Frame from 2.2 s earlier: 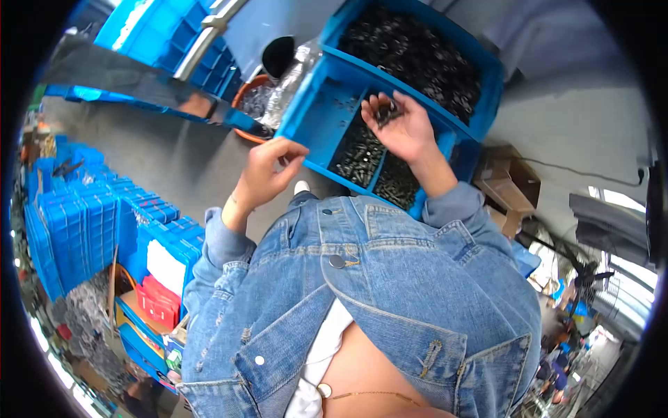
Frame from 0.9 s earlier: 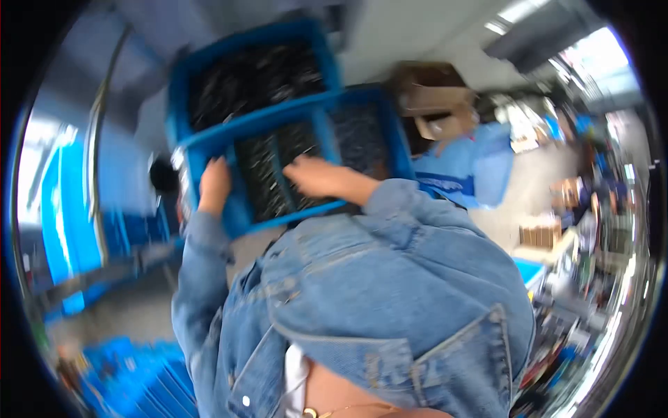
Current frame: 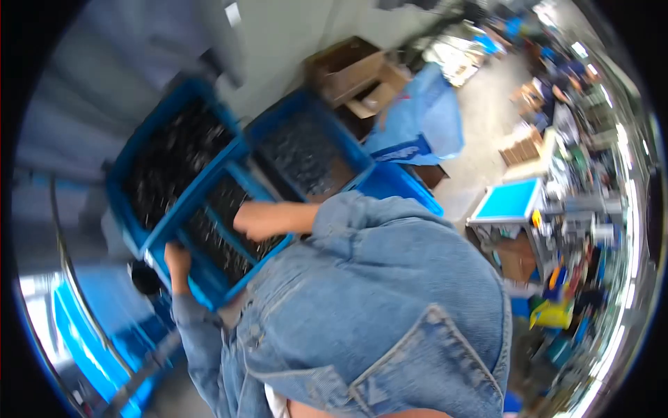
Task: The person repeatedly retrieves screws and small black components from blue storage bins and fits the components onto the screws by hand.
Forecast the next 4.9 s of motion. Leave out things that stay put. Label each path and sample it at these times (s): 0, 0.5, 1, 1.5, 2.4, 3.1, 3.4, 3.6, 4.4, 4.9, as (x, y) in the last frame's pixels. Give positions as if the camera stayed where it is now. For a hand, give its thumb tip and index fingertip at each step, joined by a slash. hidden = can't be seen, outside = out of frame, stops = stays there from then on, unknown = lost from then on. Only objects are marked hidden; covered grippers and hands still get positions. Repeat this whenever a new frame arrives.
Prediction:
black clamp with screws: hidden hidden hidden (168, 165) (256, 213) (241, 233) (191, 247) (138, 272) hidden hidden
left hand: (184, 242)/(182, 243) (166, 252)/(167, 246) (158, 263)/(163, 254) (167, 271)/(169, 263) (187, 231)/(188, 232) (232, 245)/(232, 230) (197, 313)/(192, 307) (210, 339)/(199, 332) (186, 288)/(183, 280) (184, 242)/(186, 240)
right hand: (252, 235)/(249, 231) (224, 224)/(218, 224) (165, 165)/(179, 164) (160, 161)/(167, 167) (246, 206)/(249, 214) (233, 218)/(225, 226) (182, 237)/(180, 248) (124, 268)/(132, 276) (247, 227)/(229, 219) (249, 230)/(241, 229)

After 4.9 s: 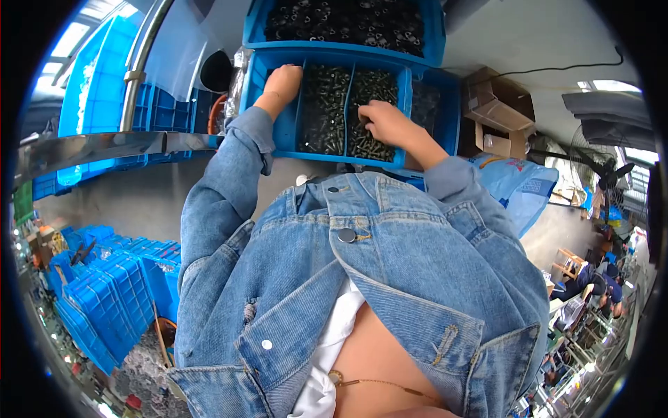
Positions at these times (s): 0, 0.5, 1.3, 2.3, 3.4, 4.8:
left hand: (294, 77)/(296, 78) (279, 65)/(281, 70) (330, 97)/(335, 94) (352, 101)/(360, 88) (229, 156)/(220, 136) (279, 72)/(280, 75)
right hand: (369, 128)/(365, 121) (408, 89)/(402, 101) (353, 38)/(359, 35) (365, 91)/(352, 92) (356, 93)/(358, 90) (374, 119)/(364, 106)

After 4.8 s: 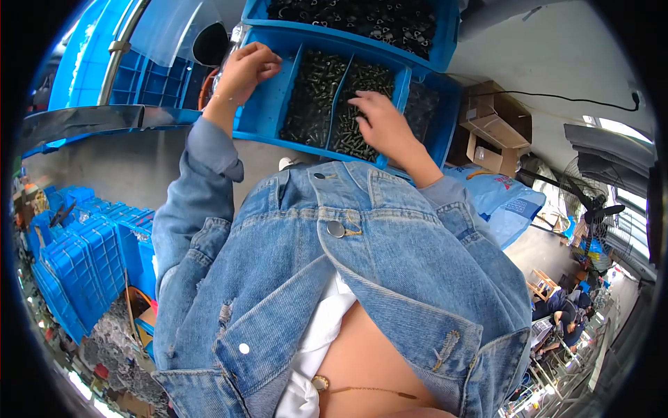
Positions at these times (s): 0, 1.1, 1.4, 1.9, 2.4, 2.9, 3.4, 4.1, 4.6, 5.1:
left hand: (271, 54)/(273, 57) (323, 99)/(320, 90) (318, 95)/(310, 93) (329, 145)/(325, 148) (312, 221)/(305, 218) (268, 352)/(265, 348) (257, 384)/(255, 382) (262, 385)/(262, 384) (261, 383)/(259, 383) (258, 381)/(256, 381)
right hand: (364, 116)/(355, 100) (373, 94)/(366, 94) (371, 113)/(370, 113) (333, 12)/(350, 24) (335, 7)/(334, 17) (227, 309)/(234, 316) (245, 373)/(252, 377) (250, 372)/(258, 377) (250, 375)/(257, 377) (246, 375)/(253, 380)

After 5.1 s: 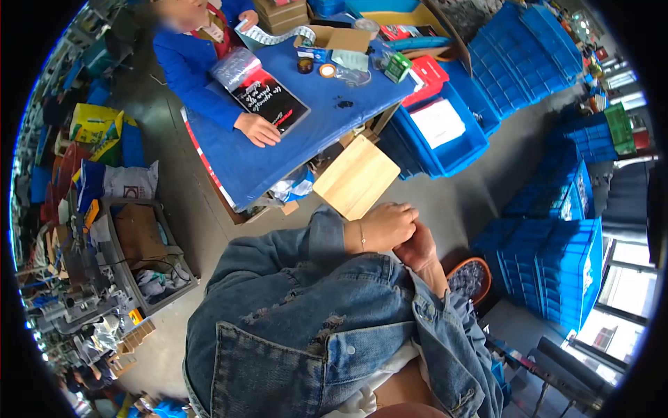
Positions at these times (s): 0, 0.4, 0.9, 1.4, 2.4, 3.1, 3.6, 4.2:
black clamp with screws: hidden hidden hidden hidden (415, 243) (443, 322) (452, 354) hidden
left hand: (401, 238)/(401, 231) (411, 234)/(412, 228) (408, 234)/(410, 227) (402, 242)/(407, 235) (418, 236)/(430, 231) (440, 271)/(443, 264) (453, 339)/(460, 338) (486, 359)/(503, 362)
right hand: (410, 214)/(394, 210) (415, 219)/(399, 212) (420, 215)/(399, 212) (417, 221)/(397, 217) (421, 222)/(405, 219) (444, 256)/(436, 251) (462, 352)/(460, 351) (525, 370)/(523, 368)

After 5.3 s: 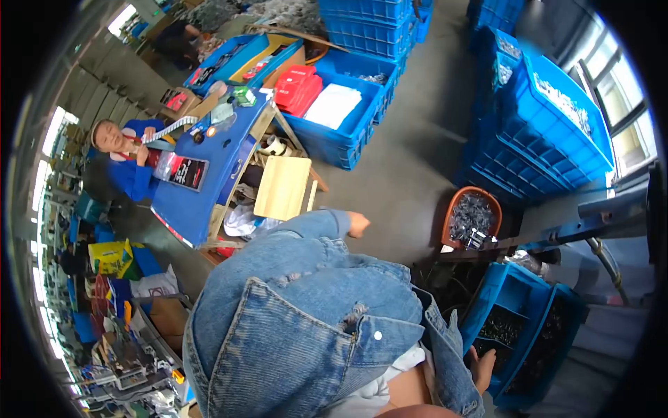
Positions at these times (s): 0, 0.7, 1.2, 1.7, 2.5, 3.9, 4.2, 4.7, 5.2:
left hand: (358, 234)/(361, 229) (290, 247)/(293, 242) (282, 250)/(284, 248) (272, 249)/(274, 248) (267, 251)/(268, 251) (355, 273)/(363, 275) (425, 329)/(427, 335) (514, 287)/(513, 285) (524, 294)/(523, 292)
right hand: (471, 350)/(488, 353) (439, 276)/(457, 272) (416, 262)/(435, 257) (416, 264)/(434, 260) (423, 273)/(441, 271) (355, 284)/(355, 272) (416, 336)/(417, 328) (502, 378)/(485, 392) (535, 360)/(543, 353)

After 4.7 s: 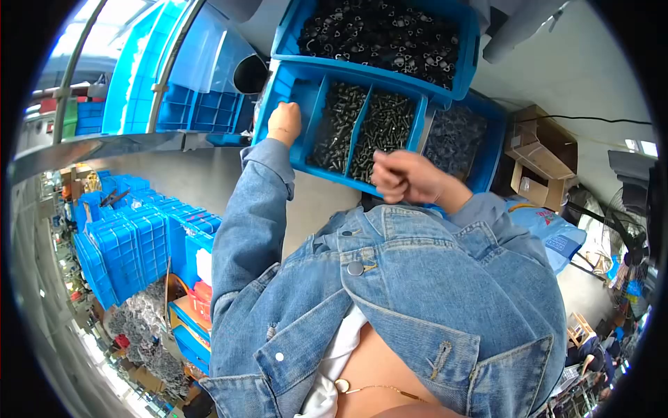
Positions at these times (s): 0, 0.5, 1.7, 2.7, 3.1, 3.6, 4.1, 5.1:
black clamp with silver tabs: hidden hidden (413, 96) (307, 236) (270, 300) (255, 347) hidden hidden
left hand: (293, 115)/(291, 116) (295, 101)/(293, 101) (340, 111)/(338, 104) (305, 283)/(304, 278) (267, 341)/(268, 336) (255, 367)/(250, 364) (259, 357)/(253, 354) (253, 360)/(251, 359)
right hand: (378, 151)/(404, 177) (397, 33)/(386, 23) (420, 86)/(402, 87) (295, 221)/(295, 238) (258, 296)/(262, 305) (246, 341)/(251, 350) stops

